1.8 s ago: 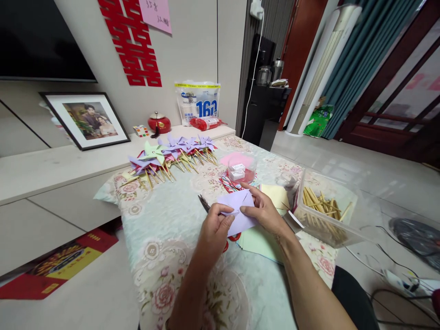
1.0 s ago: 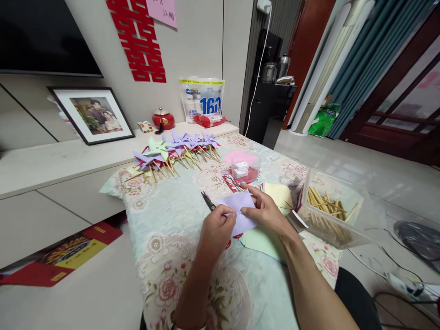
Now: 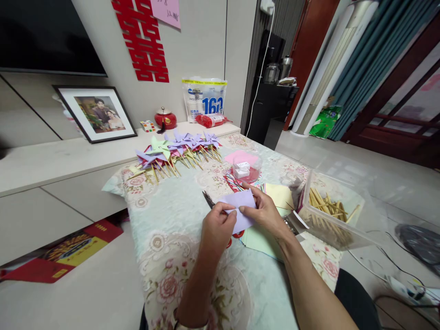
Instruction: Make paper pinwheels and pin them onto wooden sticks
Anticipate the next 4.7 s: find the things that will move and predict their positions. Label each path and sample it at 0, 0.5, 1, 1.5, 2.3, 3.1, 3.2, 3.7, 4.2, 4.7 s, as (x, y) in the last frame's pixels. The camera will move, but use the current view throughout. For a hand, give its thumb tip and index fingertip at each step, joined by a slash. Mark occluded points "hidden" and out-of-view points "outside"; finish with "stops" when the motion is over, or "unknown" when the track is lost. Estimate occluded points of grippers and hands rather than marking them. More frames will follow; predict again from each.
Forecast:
purple paper pinwheel: (239, 209) (236, 208) (234, 208) (227, 207) (227, 207) (226, 207) (226, 207) (225, 206) (226, 205) (233, 214)
left hand: (237, 212)/(234, 210) (238, 209)/(226, 200) (238, 210)/(228, 200) (226, 206)/(220, 199) (230, 208)/(222, 200) (232, 209)/(223, 199) (232, 209)/(223, 199) (233, 209)/(223, 199) (233, 209)/(224, 199) (237, 215)/(229, 202)
right hand: (240, 209)/(241, 184) (236, 210)/(238, 185) (236, 209)/(237, 183) (243, 210)/(240, 202) (237, 218)/(235, 220) (237, 212)/(237, 215) (238, 212)/(238, 215) (238, 211)/(238, 215) (238, 210)/(238, 215) (252, 196)/(251, 180)

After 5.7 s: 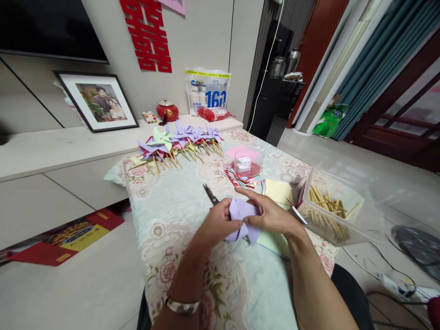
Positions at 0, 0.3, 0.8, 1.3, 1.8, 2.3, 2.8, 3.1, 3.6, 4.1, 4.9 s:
purple paper pinwheel: (242, 218) (243, 208) (236, 201) (232, 201) (228, 201) (227, 201) (227, 201) (226, 202) (228, 204) (229, 205) (230, 208)
left hand: (248, 223)/(243, 207) (233, 197)/(237, 197) (241, 201)/(238, 192) (235, 201)/(232, 194) (230, 200)/(228, 193) (228, 201)/(227, 194) (228, 200)/(226, 196) (228, 201)/(226, 197) (232, 204)/(231, 197) (235, 205)/(233, 200) (234, 209)/(234, 204)
right hand: (248, 220)/(234, 188) (247, 208)/(242, 179) (237, 200)/(241, 176) (238, 200)/(237, 181) (243, 203)/(239, 190) (245, 209)/(237, 201) (244, 213)/(236, 202) (241, 213)/(236, 203) (240, 212)/(237, 209) (237, 208)/(240, 213) (239, 209)/(241, 215)

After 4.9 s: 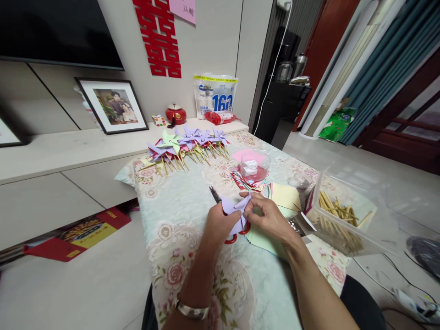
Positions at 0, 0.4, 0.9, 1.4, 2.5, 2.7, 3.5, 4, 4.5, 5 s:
purple paper pinwheel: (237, 212) (237, 212) (219, 194) (220, 193) (220, 194) (219, 194) (220, 196) (238, 201) (246, 207) (244, 208)
left hand: (241, 212)/(241, 207) (243, 214)/(241, 211) (220, 195)/(219, 196) (222, 195)/(222, 202) (221, 195)/(222, 198) (221, 196)/(221, 199) (221, 196)/(220, 198) (241, 203)/(239, 201) (250, 211)/(248, 210) (248, 211)/(245, 210)
right hand: (246, 213)/(248, 219) (247, 214)/(247, 220) (237, 208)/(237, 208) (223, 216)/(231, 224) (224, 221)/(234, 227) (223, 222)/(233, 228) (223, 234)/(229, 229) (255, 196)/(252, 195) (257, 197)/(257, 193) (254, 198)/(257, 196)

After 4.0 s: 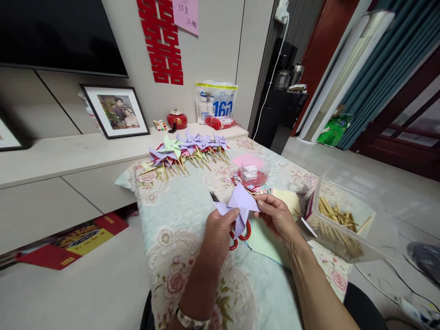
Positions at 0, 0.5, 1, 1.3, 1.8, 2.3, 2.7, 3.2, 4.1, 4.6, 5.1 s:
purple paper pinwheel: (239, 206) (248, 213) (245, 214) (241, 217) stops
left hand: (242, 209)/(240, 207) (251, 217)/(249, 215) (250, 217)/(246, 215) (246, 215)/(243, 214) (247, 215)/(244, 214) (248, 215)/(245, 212) stops
right hand: (256, 202)/(253, 201) (259, 203)/(258, 198) (256, 204)/(258, 201) (254, 207)/(251, 207) (252, 209)/(245, 212) (253, 210)/(245, 214) (253, 210)/(244, 215) (255, 210)/(243, 215) (255, 211)/(245, 216) stops

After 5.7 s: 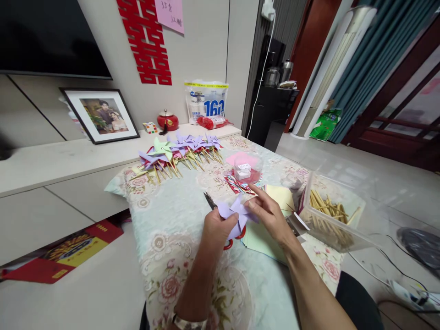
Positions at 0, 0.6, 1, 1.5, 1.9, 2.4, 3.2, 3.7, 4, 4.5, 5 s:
purple paper pinwheel: (238, 214) (236, 213) (236, 212) (235, 213) (230, 208) (230, 208) (229, 208) (229, 208) (230, 208) (232, 209) (228, 208)
small metal thumbtack: hidden hidden hidden hidden hidden hidden hidden hidden hidden (276, 220) (233, 209)
left hand: (240, 214)/(238, 207) (243, 216)/(243, 210) (242, 213)/(238, 207) (240, 212)/(235, 208) (234, 209)/(230, 207) (233, 208)/(229, 207) (233, 209)/(229, 212) (232, 208)/(231, 208) (233, 208)/(230, 207) (233, 208)/(231, 208) (234, 208)/(232, 201)
right hand: (248, 203)/(247, 185) (244, 217)/(247, 182) (252, 207)/(256, 180) (300, 229)/(294, 235) (293, 227)/(287, 232) (290, 226)/(286, 230) (296, 231)/(290, 238) (292, 227)/(290, 235) (294, 225)/(291, 231) (284, 222)/(281, 226) (236, 207)/(237, 214)

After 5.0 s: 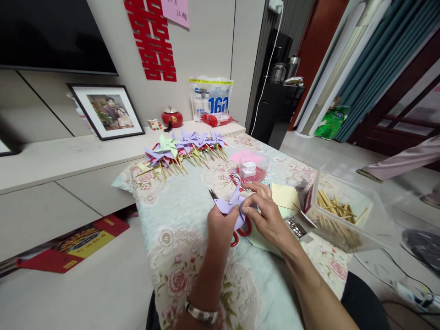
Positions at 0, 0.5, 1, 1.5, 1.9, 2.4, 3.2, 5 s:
purple paper pinwheel: (234, 205) (237, 207) (238, 206) (239, 207) (242, 208) (241, 209) (243, 210) hidden
left hand: (241, 205)/(238, 199) (244, 208)/(241, 206) (244, 209)/(242, 210) (244, 210)/(241, 211) (244, 211)/(242, 209) (244, 211)/(242, 209) (247, 211)/(246, 206) (346, 202)/(354, 209)
right hand: (243, 205)/(244, 212) (246, 206)/(246, 213) (247, 206)/(249, 212) (248, 208)/(248, 208) (248, 209)/(250, 187) (247, 208)/(247, 188) (248, 208)/(246, 189) unknown

